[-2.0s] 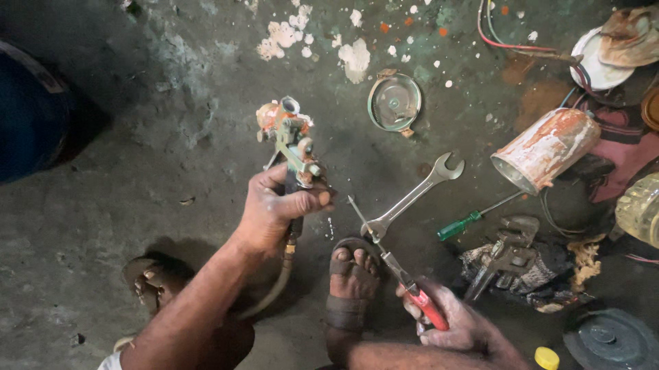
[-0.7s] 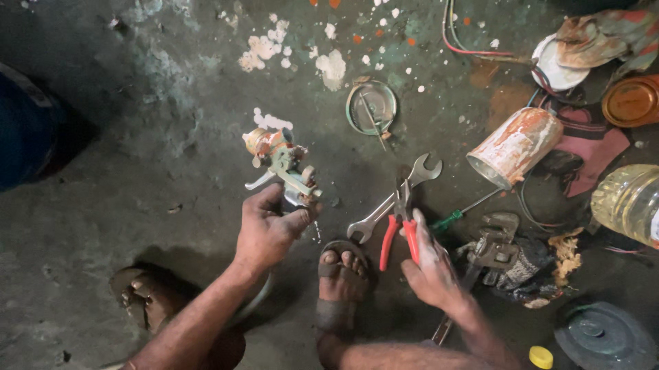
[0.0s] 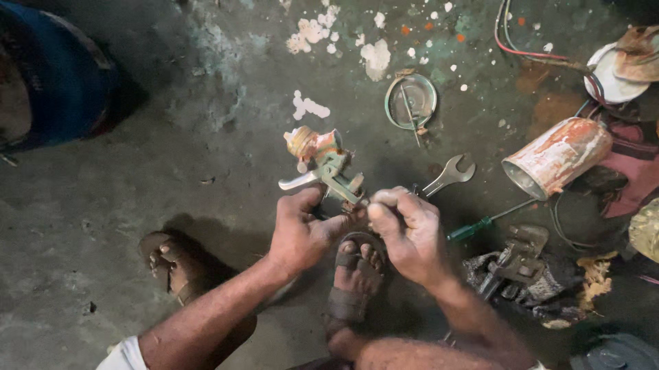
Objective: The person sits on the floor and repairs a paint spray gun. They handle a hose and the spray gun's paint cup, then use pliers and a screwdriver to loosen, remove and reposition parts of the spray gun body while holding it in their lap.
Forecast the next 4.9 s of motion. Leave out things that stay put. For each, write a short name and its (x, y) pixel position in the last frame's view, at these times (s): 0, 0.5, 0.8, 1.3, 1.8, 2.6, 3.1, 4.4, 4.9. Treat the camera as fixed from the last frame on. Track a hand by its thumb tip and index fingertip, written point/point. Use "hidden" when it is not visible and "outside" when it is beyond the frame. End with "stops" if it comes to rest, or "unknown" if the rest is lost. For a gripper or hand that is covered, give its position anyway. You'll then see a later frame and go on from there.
paint-stained spray gun: (329, 172) (338, 175) (341, 176) (336, 172) (336, 171) (340, 173) (347, 177) (319, 202) (323, 225)
left hand: (351, 218)/(345, 205) (348, 222)/(337, 214) (352, 224)/(348, 217) (349, 218)/(346, 204) (352, 216)/(346, 205) (356, 214)/(348, 209) (353, 223)/(348, 213) (289, 237)/(308, 203) (298, 253)/(326, 229)
right hand: (376, 212)/(375, 206) (371, 210)/(379, 204) (376, 217)/(384, 202) (372, 200)/(374, 192) (367, 213)/(369, 185) (361, 211)/(371, 187) (367, 206)/(378, 188) (361, 210)/(361, 176) (344, 213)/(343, 201)

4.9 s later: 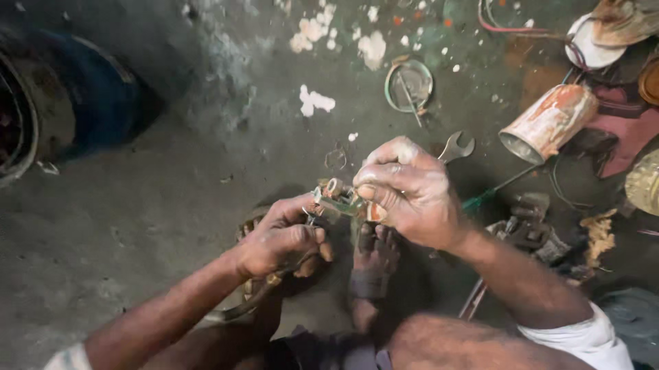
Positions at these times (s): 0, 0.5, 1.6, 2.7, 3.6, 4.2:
paint-stained spray gun: (342, 203) (325, 184) (300, 173) (325, 181) (330, 183) (330, 188)
green-handled screwdriver: (488, 193) (488, 193) (488, 193) (422, 270) (434, 271) (432, 271)
left hand: (321, 232)/(343, 210) (298, 222)/(322, 207) (288, 202)/(305, 193) (324, 211)/(325, 221) (330, 217)/(333, 223) (334, 225)/(340, 202)
right hand: (361, 188)/(359, 178) (458, 173)/(454, 176) (463, 222)/(479, 217) (435, 294)/(439, 263) (448, 295)/(451, 264) (450, 299)/(451, 275)

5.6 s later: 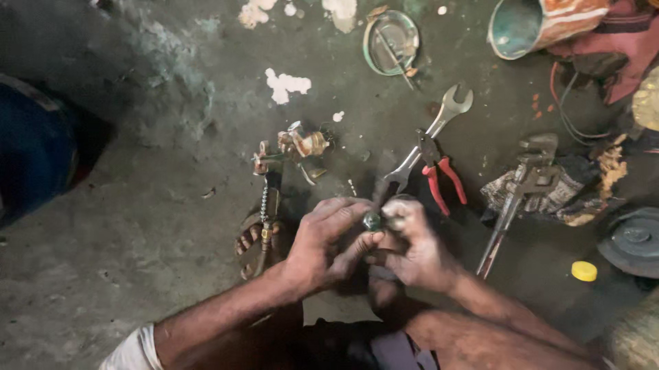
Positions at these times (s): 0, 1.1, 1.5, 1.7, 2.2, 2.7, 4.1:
red-handled pliers: (436, 166) (471, 245) (416, 271) (416, 268) (410, 276) (418, 284) (414, 276)
green-handled screwdriver: (373, 220) (350, 246) (358, 268) (351, 270) (336, 273) (326, 290) (328, 272)
left hand: (375, 241)/(371, 208) (316, 254)/(326, 245) (324, 264)/(329, 258) (333, 258)/(335, 247) (296, 278)/(297, 260) (290, 312)/(284, 298) (292, 278)/(284, 275)
right hand: (381, 245)/(394, 210) (520, 293)/(488, 272) (467, 300)/(439, 262) (469, 309)/(427, 220) (461, 302)/(436, 248) (480, 302)/(446, 241) (470, 306)/(458, 248)

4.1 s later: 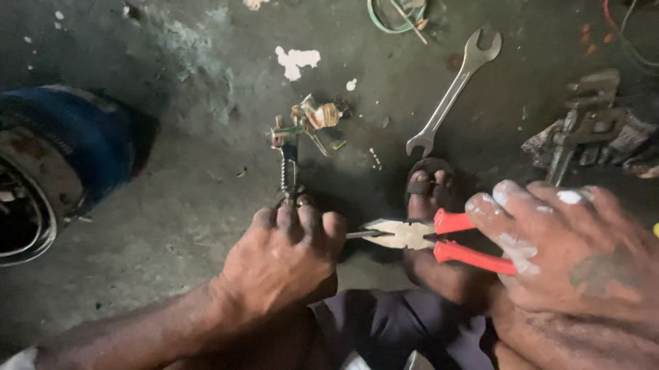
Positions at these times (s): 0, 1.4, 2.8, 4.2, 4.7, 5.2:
red-handled pliers: (436, 236) (479, 185) (491, 182) (468, 156) (475, 187) (478, 208)
green-handled screwdriver: (349, 235) (374, 213) (386, 195) (386, 148) (383, 169) (393, 195)
left hand: (316, 242)/(307, 240) (359, 230)/(380, 201) (381, 213)/(387, 182) (381, 168)/(381, 141) (387, 189)/(373, 154) (394, 216)/(373, 198)
right hand: (505, 268)/(490, 209) (477, 205)/(490, 181) (479, 200)/(486, 189) (456, 183)/(470, 164) (473, 194)/(466, 157) (473, 213)/(465, 178)

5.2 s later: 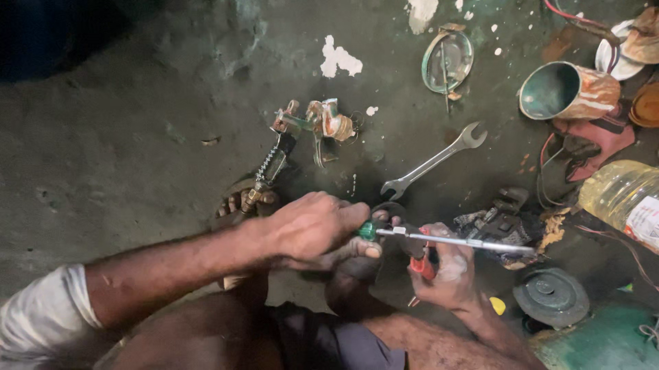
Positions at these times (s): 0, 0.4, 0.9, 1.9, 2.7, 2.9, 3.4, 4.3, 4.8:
red-handled pliers: (420, 262) (411, 265) (403, 257) (434, 236) (425, 234) (417, 243) (424, 255) (429, 307) (430, 292)
green-handled screwdriver: (373, 231) (360, 253) (359, 233) (346, 207) (344, 213) (338, 216) (337, 215) (323, 285) (327, 260)
left hand: (370, 254)/(348, 226) (356, 275)/(345, 278) (353, 252)/(339, 232) (353, 230)/(317, 214) (350, 233)/(314, 222) (345, 233)/(316, 214) (336, 227)/(311, 208) (316, 312)/(315, 298) (329, 271)/(336, 256)
right hand: (412, 263)/(420, 233) (406, 269)/(411, 247) (398, 265)/(402, 232) (416, 266)/(427, 218) (406, 256)/(415, 223) (400, 265)/(405, 244) (409, 266)/(418, 252) (428, 309)/(446, 264) (434, 298)/(441, 273)

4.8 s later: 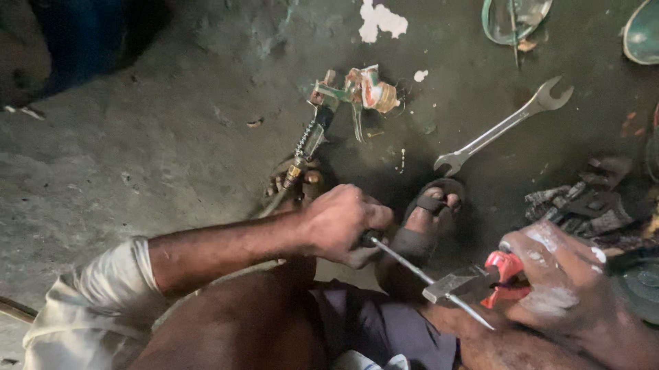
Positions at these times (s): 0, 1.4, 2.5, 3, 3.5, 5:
red-handled pliers: (490, 277) (528, 273) outside outside (562, 321) outside
green-handled screwdriver: (373, 239) (400, 216) (493, 157) (540, 193) (453, 212) (533, 211)
left hand: (375, 251)/(382, 235) (405, 228)/(391, 204) (518, 169)/(474, 149) (604, 230)/(522, 187) (516, 252)/(455, 205) (583, 222)/(522, 191)
right hand: (496, 283)/(504, 257) (515, 273)/(545, 253) outside outside outside outside

